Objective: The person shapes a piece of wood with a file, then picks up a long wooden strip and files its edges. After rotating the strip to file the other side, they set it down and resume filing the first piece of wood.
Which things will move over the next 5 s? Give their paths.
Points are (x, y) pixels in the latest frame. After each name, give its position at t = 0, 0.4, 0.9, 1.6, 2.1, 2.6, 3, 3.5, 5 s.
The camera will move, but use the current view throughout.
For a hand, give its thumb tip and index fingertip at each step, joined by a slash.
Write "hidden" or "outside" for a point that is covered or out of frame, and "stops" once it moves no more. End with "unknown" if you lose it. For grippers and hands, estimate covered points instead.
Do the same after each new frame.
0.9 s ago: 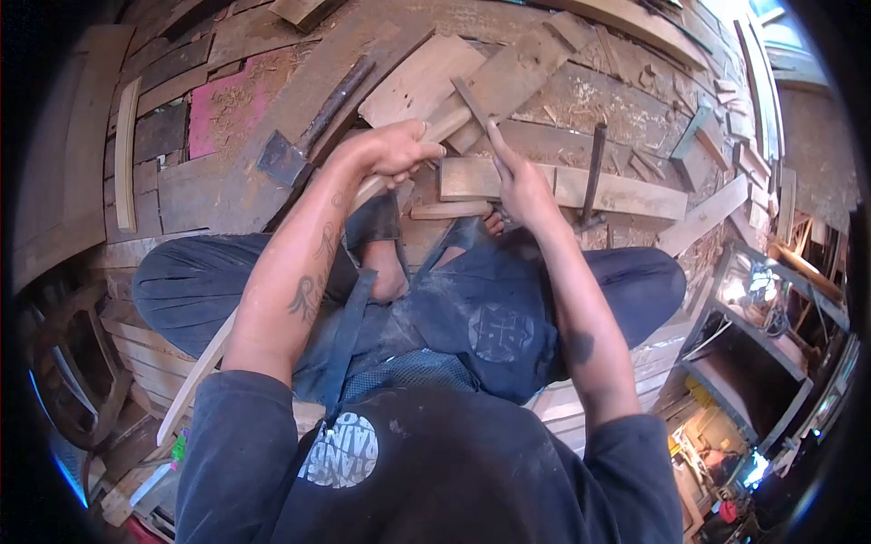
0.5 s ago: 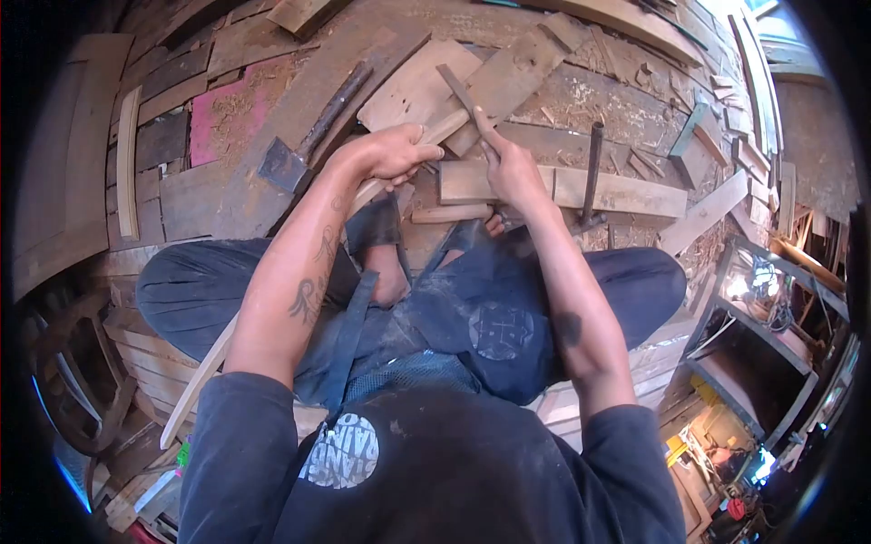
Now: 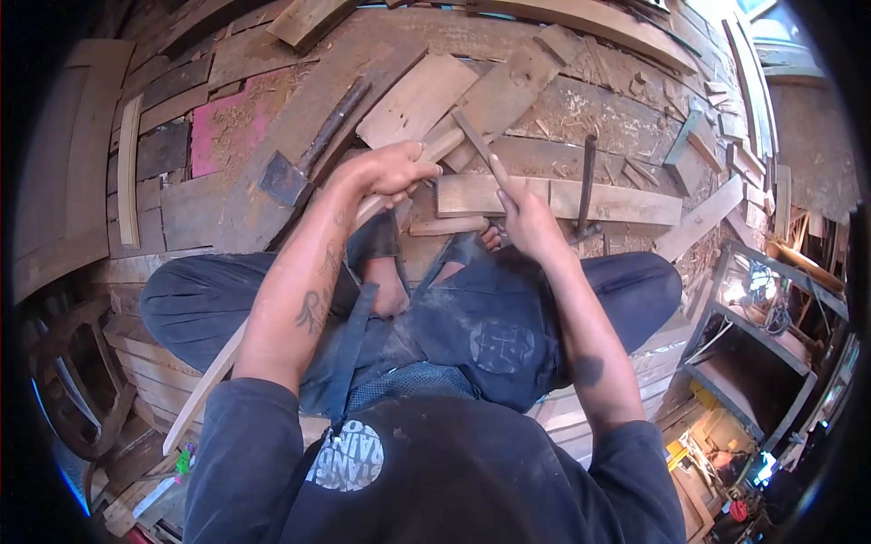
metal hand file: (485, 151) (478, 145) (475, 128) (476, 137) (473, 125) (474, 130) (487, 150) (464, 114) (484, 137)
left hand: (441, 172)/(418, 184) (441, 169)/(417, 186) (444, 167)/(412, 185) (448, 164)/(416, 182) (447, 162)/(428, 166) (447, 156)/(430, 168) (447, 154)/(428, 170) (441, 150)/(437, 164) (449, 160)/(420, 171)
right hand: (498, 187)/(490, 150) (493, 191)/(483, 150) (493, 177)/(486, 138) (491, 178)/(483, 139) (480, 169)/(479, 129) (487, 173)/(482, 135) (493, 181)/(488, 147) (484, 151)/(476, 112) (501, 177)/(492, 143)

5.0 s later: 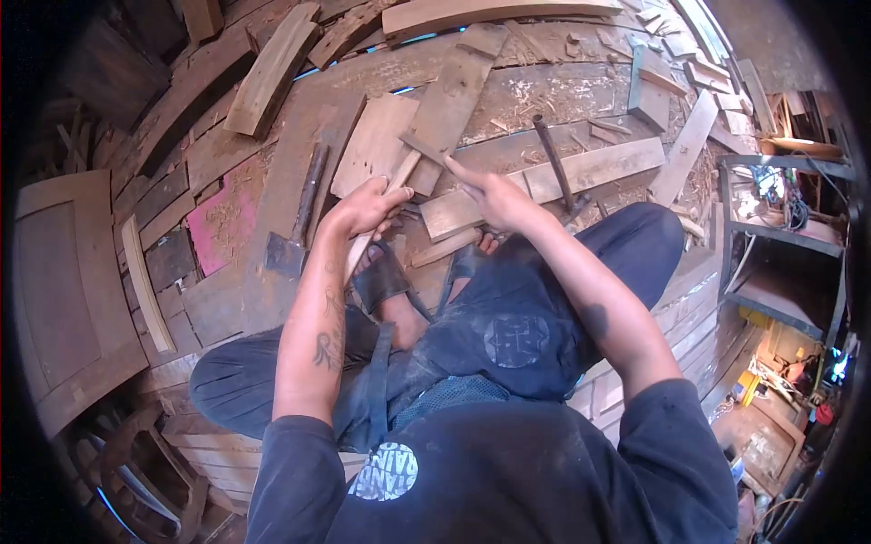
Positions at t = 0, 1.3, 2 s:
metal hand file: (440, 158) (429, 145) (411, 147)
left hand: (415, 190)/(393, 209) (411, 189)/(392, 205) (402, 181)/(385, 192)
right hand: (469, 187)/(449, 160) (456, 172)/(436, 145) (440, 179)/(423, 150)

